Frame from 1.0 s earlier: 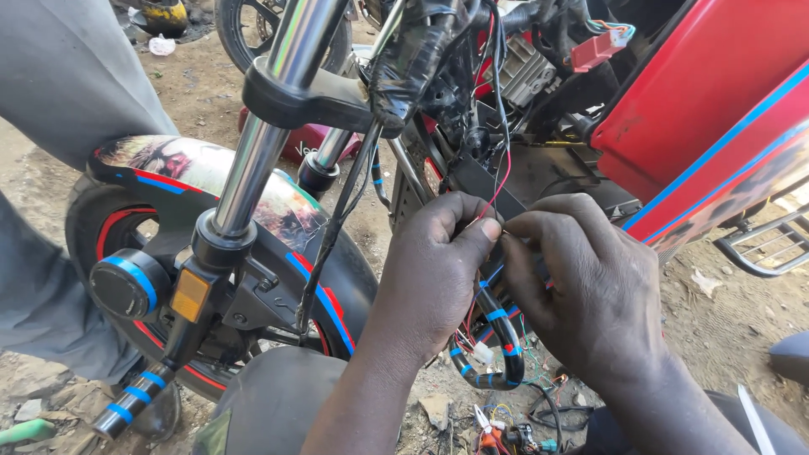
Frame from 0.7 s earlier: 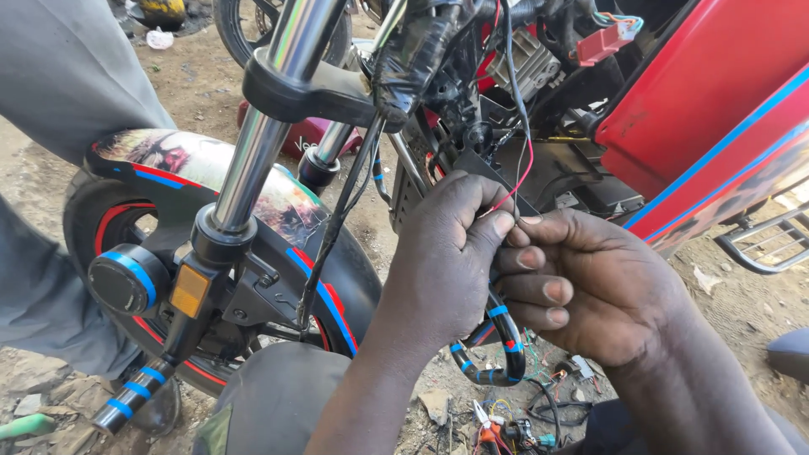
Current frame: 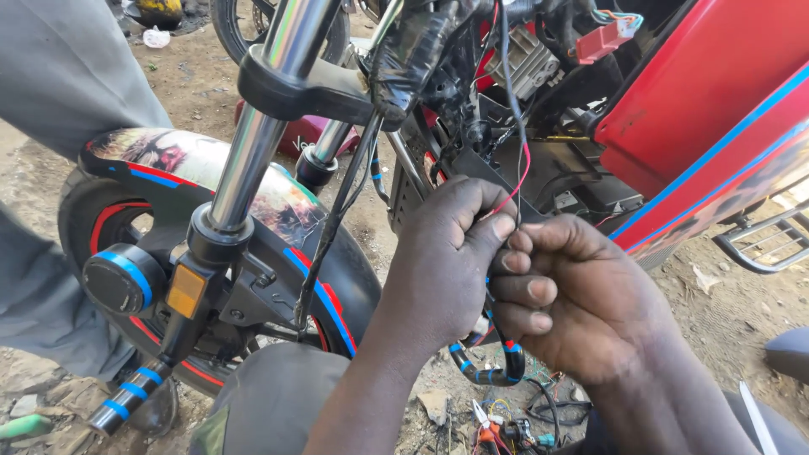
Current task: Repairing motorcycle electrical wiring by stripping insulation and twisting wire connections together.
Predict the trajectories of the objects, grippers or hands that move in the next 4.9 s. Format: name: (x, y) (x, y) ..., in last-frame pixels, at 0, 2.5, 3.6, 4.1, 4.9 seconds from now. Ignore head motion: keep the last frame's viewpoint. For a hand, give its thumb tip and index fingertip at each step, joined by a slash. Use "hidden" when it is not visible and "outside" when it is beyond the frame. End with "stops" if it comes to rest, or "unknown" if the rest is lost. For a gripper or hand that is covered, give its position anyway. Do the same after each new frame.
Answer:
grey-handled scissors: (758, 423) (758, 423) (758, 423) (758, 423) (732, 397)
left hand: (499, 222)/(506, 224) (504, 225)/(516, 227) (506, 225)/(514, 225) (529, 235)/(532, 238) (531, 231)/(537, 240)
right hand: (528, 235)/(521, 256) (536, 242)/(522, 251) (543, 243)/(536, 257) unknown

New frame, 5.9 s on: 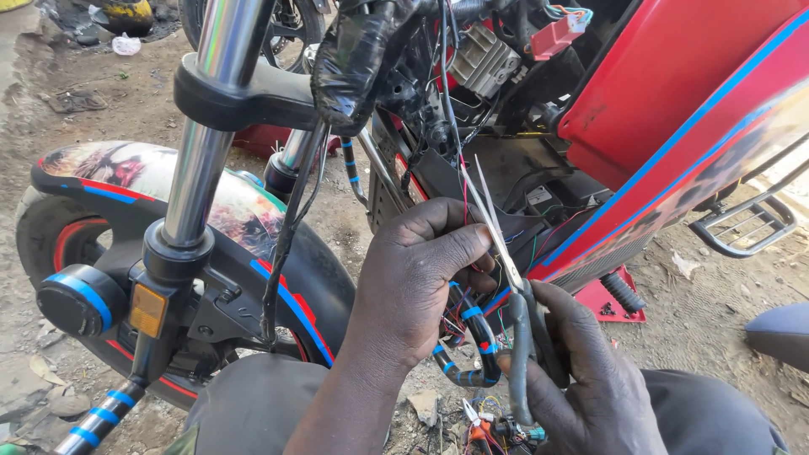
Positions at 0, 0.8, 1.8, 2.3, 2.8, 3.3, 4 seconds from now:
grey-handled scissors: (517, 288) hidden (579, 340) (663, 241) (531, 177) (549, 155) (550, 251)
thin red and black wire pair: (464, 187) (492, 189) (460, 186) (484, 190) (489, 191) (490, 187) (461, 189)
left hand: (486, 230)/(492, 239) (499, 233)/(509, 187) (493, 237)/(482, 229) (488, 226)/(495, 219) (483, 226)/(490, 225) (480, 224)/(474, 225) (488, 228)/(487, 234)

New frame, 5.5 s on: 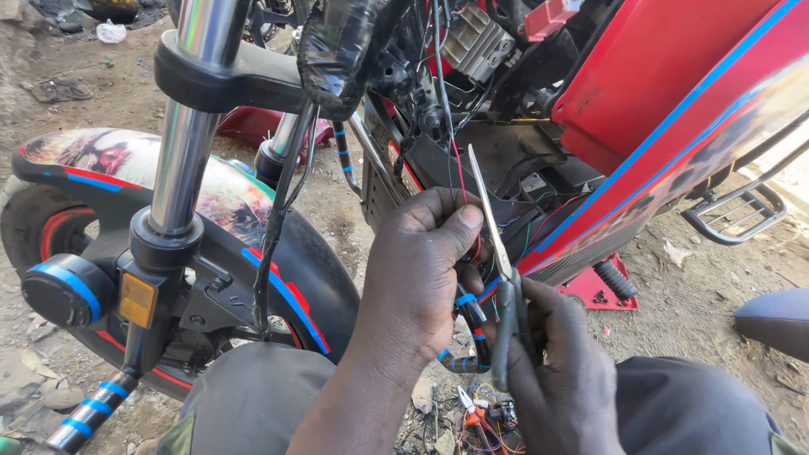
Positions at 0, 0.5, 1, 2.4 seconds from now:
grey-handled scissors: (507, 276) (674, 410) (674, 410) hidden
thin red and black wire pair: (459, 174) (476, 173) (461, 171) (462, 175)
left hand: (476, 214)/(486, 219) (481, 216)/(497, 195) (492, 203)/(466, 233) (458, 229)/(439, 220)

